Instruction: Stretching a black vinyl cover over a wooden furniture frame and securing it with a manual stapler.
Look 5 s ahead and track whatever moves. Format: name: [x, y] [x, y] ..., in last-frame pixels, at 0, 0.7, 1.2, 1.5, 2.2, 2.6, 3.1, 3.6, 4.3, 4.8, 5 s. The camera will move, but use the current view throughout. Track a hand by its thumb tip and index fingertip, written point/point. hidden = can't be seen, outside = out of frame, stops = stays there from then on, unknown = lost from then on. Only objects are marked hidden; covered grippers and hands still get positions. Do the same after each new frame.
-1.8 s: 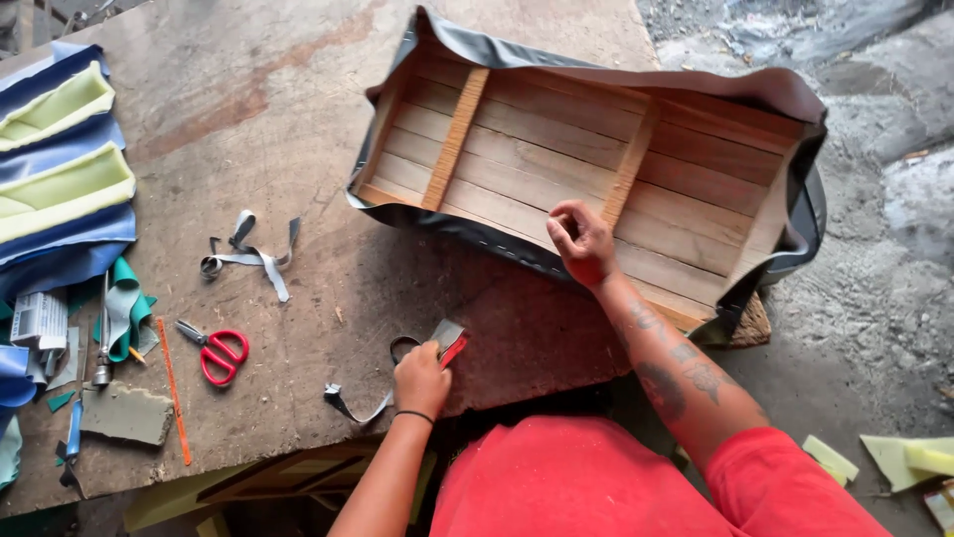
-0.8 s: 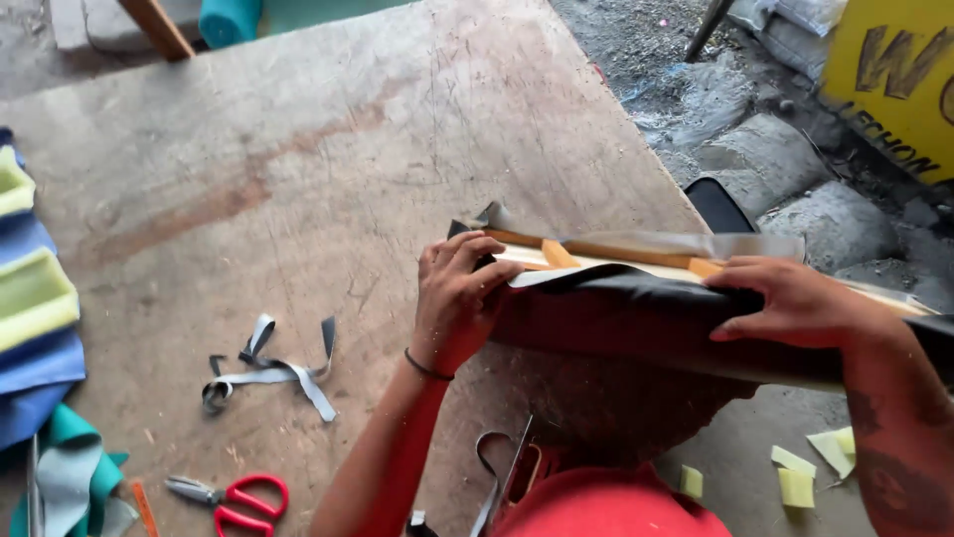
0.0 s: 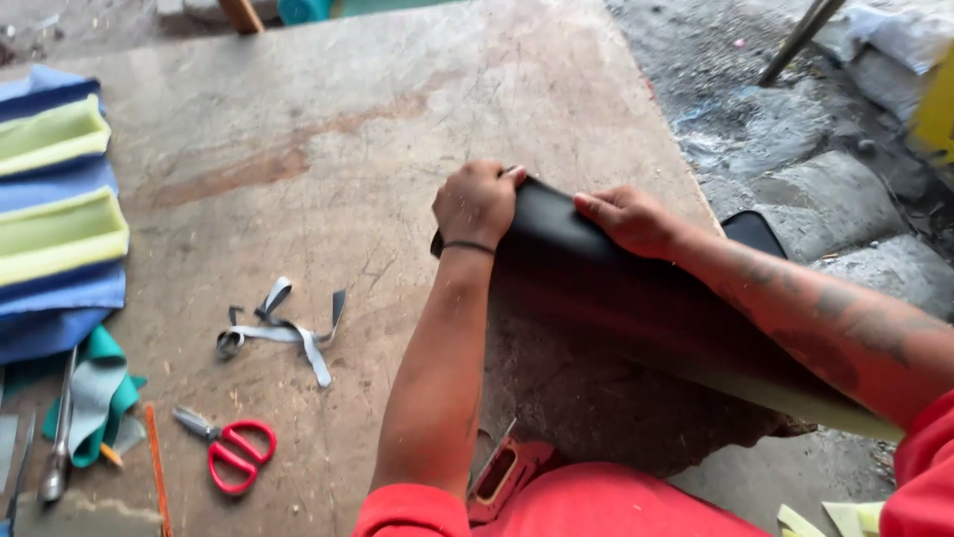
wooden frame with black vinyl cover: [678, 321] [656, 317] [645, 319] [650, 326] [632, 344] [630, 308] [624, 330] [655, 364] [629, 402] stops
red metal staple gun: [504, 471] [504, 471] [504, 471] [504, 471] [504, 471] [504, 471] [504, 471] [492, 477] [408, 458] [420, 469] [426, 458]
left hand: [517, 170]/[508, 185] [506, 178]/[503, 185] [472, 198]/[466, 210] [463, 205]/[459, 218] [438, 225]/[428, 222] [389, 373]/[365, 380] [482, 389]/[458, 385] [510, 516]/[491, 504] [425, 490]/[403, 479] [422, 507]/[417, 490] [429, 489]/[421, 485]
right hand: [571, 202]/[573, 231] [524, 200]/[544, 231] [519, 207]/[543, 240] [519, 218]/[540, 248] [500, 251]/[518, 273] [511, 217]/[533, 241] [497, 244]/[512, 265] [460, 343]/[497, 355] [440, 407]/[461, 408] stops

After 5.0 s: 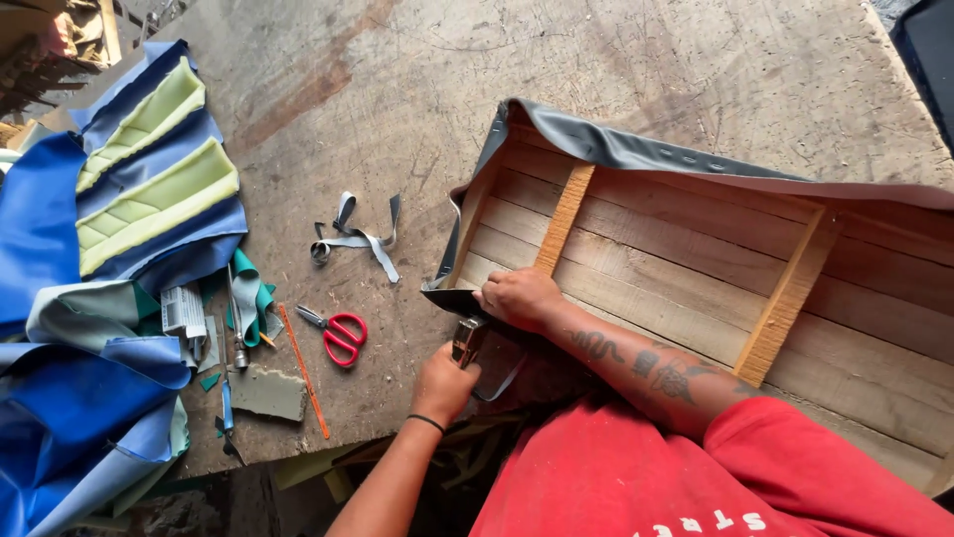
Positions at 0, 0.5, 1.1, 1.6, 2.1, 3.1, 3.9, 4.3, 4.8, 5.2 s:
wooden frame with black vinyl cover: [686, 283] [689, 279] [696, 273] [713, 279] [709, 289] [716, 277] [683, 304] [658, 297] [637, 290] [661, 286]
red metal staple gun: [465, 343] [488, 350] [486, 388] [521, 383] [534, 379] [516, 403] [437, 385] stops
left hand: [474, 369]/[471, 366] [496, 371]/[491, 373] [500, 407]/[498, 399] [515, 415]/[517, 406] [528, 404]/[525, 402] [519, 425]/[511, 428] [447, 291]/[446, 268] [443, 292]/[450, 281] [445, 278]/[456, 285] [458, 288]/[446, 259]
right hand: [479, 298]/[498, 301] [475, 290]/[502, 299] [490, 314]/[513, 304] [557, 338]/[581, 336] [555, 342]/[571, 342] [559, 337]/[579, 336] [540, 348]/[557, 334] [511, 337]/[525, 320] [446, 276]/[471, 290] [460, 279]/[482, 297]

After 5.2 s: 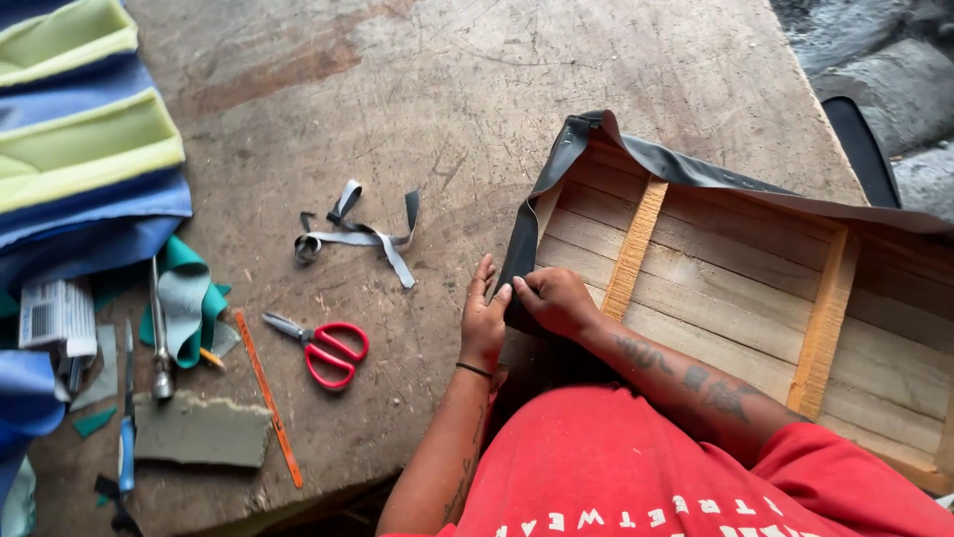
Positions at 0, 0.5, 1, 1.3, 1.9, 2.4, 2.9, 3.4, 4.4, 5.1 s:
wooden frame with black vinyl cover: [745, 283] [741, 286] [740, 297] [735, 294] [742, 301] [738, 304] [735, 301] [739, 309] [746, 305] [639, 188]
red metal staple gun: [496, 388] [475, 389] [472, 335] [487, 309] [489, 323] [495, 332] [506, 337] [494, 339] [459, 357] [459, 357]
left hand: [504, 290]/[486, 260] [497, 422]/[467, 397] [463, 376]/[461, 359] [479, 336]/[461, 333] [479, 351]/[465, 347] [491, 367]/[481, 360] [500, 368]/[492, 363] [492, 366]/[488, 364] [511, 217]/[499, 209] [432, 168]/[404, 147]
right hand: [514, 279]/[531, 301] [504, 288]/[531, 306] [512, 279]/[521, 301] [509, 276]/[517, 297] [508, 268]/[523, 288] [496, 264]/[523, 283] [497, 259]/[522, 282] [491, 260]/[525, 280] outside [860, 167]/[881, 144]

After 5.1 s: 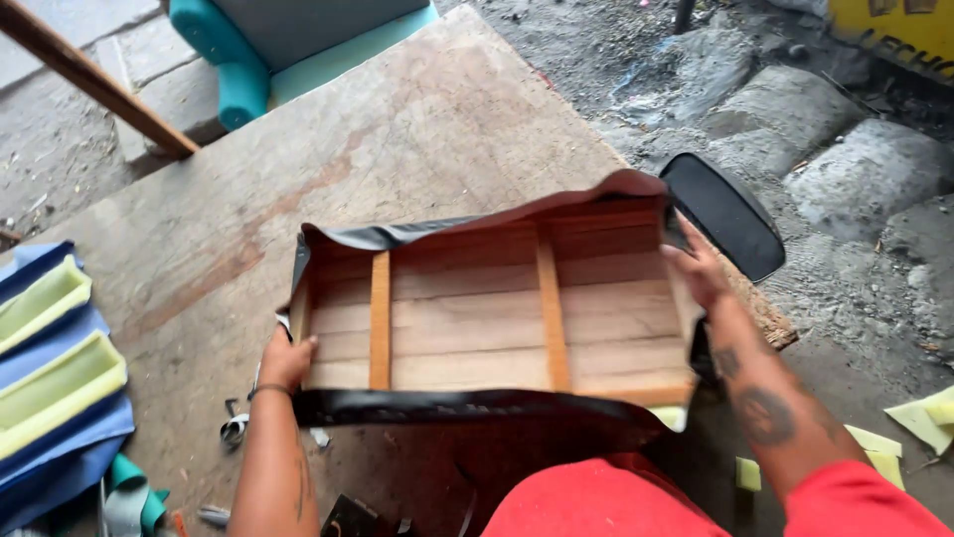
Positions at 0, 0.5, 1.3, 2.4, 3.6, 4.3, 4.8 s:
wooden frame with black vinyl cover: [484, 313] [466, 320] [473, 309] [462, 261] [468, 226] stops
left hand: [318, 341]/[296, 328] [507, 361]/[503, 325] [594, 394]/[589, 391] [598, 208]/[586, 220] [564, 170]/[555, 176] [569, 174]/[561, 179] [568, 180]/[561, 185]
right hand: [652, 249]/[674, 219] [697, 367]/[703, 319] [667, 356]/[671, 357] [628, 204]/[633, 218] [607, 167]/[605, 184] [598, 185]/[589, 202] [574, 175]/[581, 192]

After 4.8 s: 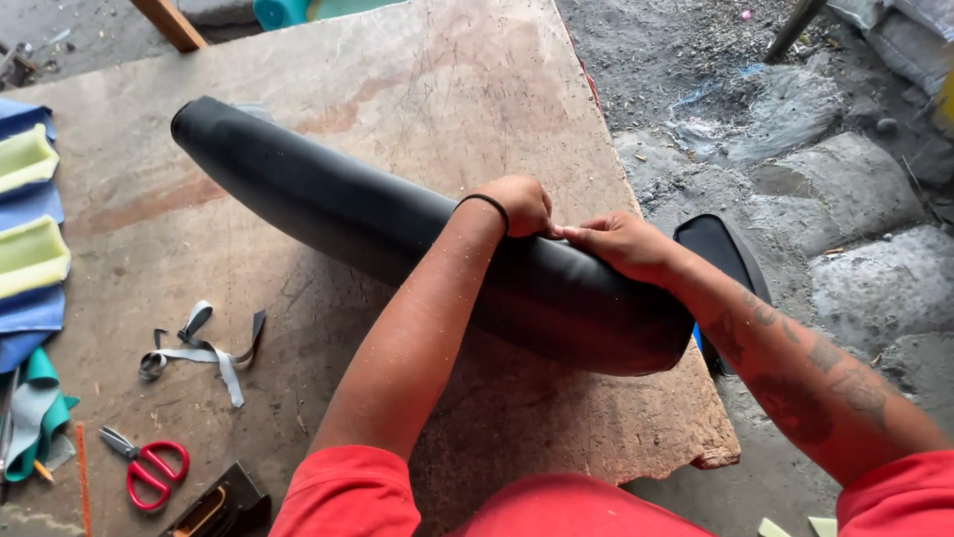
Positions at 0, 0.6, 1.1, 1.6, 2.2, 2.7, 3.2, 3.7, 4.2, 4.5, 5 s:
wooden frame with black vinyl cover: [432, 246] [443, 241] [447, 253] [452, 265] [415, 327] [439, 317] [448, 331] [443, 332] [440, 325] [446, 321] [446, 329]
red metal staple gun: [221, 507] [221, 507] [221, 507] [221, 507] [221, 507] [204, 518] [245, 496] [358, 501] [413, 473] [415, 483] [424, 503]
left hand: [556, 236]/[546, 237] [641, 226]/[593, 193] [501, 205]/[487, 206] [466, 185]/[459, 170] [309, 345]/[354, 313] [287, 505]/[246, 491] [258, 536]/[239, 513] outside/[367, 524] [422, 513]/[406, 501] [414, 529]/[411, 515] outside/[424, 529]
right hand: [560, 237]/[562, 257] [581, 222]/[588, 241] [566, 244]/[581, 263] [561, 251]/[570, 266] [511, 366]/[530, 389] [454, 435]/[476, 453] [460, 431]/[482, 447] [446, 439]/[468, 448] [444, 443]/[464, 449] stops

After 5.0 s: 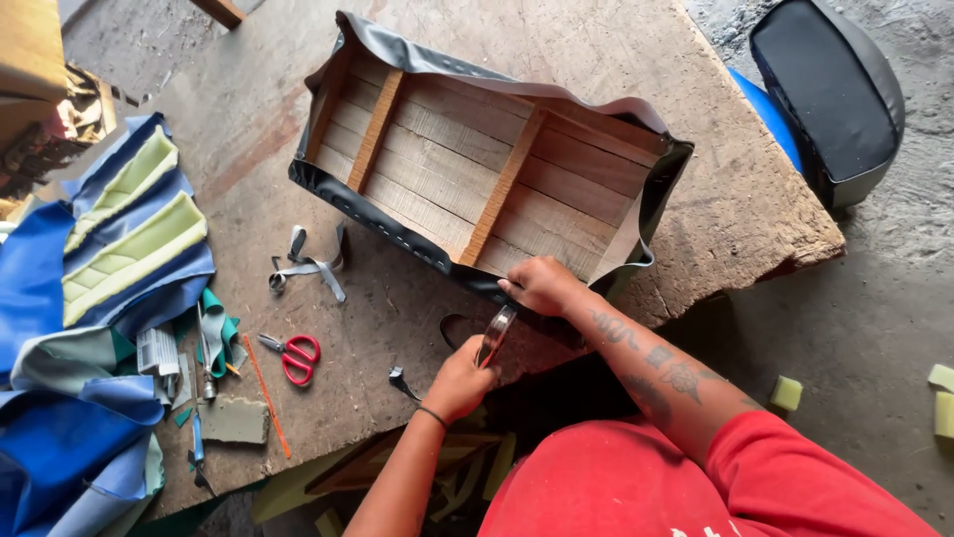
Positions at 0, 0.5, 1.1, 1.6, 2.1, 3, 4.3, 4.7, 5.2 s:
wooden frame with black vinyl cover: [480, 179] [482, 166] [481, 175] [475, 173] [476, 168] [477, 175] [477, 173] [477, 169] [452, 176]
red metal staple gun: [493, 337] [506, 345] [516, 355] [512, 347] [425, 356] [417, 295] [442, 314] [437, 321] [401, 349]
left hand: [497, 362]/[494, 353] [516, 371]/[509, 365] [527, 379]/[521, 373] [519, 370]/[510, 371] [442, 374]/[436, 378] [424, 322]/[425, 312] [452, 343]/[451, 334] [446, 344]/[446, 340] [485, 316]/[476, 286]
right hand: [500, 284]/[518, 288] [499, 285]/[517, 290] [499, 287]/[517, 291] [496, 290]/[515, 293] [439, 271]/[469, 257] [453, 258]/[477, 268] [453, 255]/[473, 265] [450, 250]/[470, 261] [581, 302]/[599, 298]

